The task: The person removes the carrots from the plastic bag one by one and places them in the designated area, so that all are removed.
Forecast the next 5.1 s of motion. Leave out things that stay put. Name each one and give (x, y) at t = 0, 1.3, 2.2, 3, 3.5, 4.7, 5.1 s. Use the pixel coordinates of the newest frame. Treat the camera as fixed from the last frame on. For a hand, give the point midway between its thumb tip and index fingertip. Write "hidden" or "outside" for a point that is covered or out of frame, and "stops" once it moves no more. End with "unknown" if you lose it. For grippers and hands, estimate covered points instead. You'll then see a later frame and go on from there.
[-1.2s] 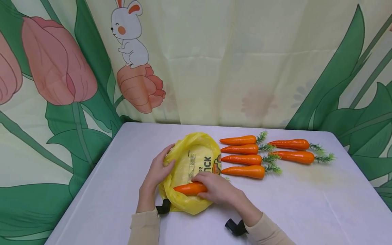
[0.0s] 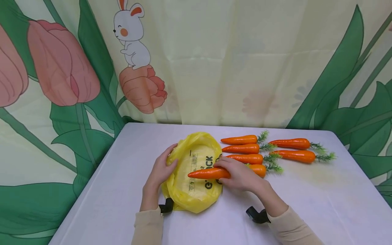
orange toy carrot with green leaves: (213, 174) (252, 158) (287, 156) (302, 160) (302, 166) stops
right hand: (218, 175) (259, 159) (293, 159) (308, 162) (309, 167) stops

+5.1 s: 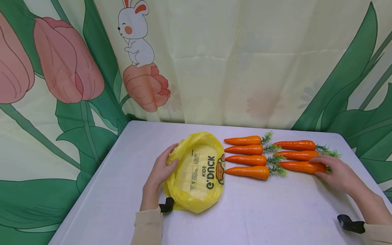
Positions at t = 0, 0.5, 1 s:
right hand: (316, 169) (314, 166) (311, 160)

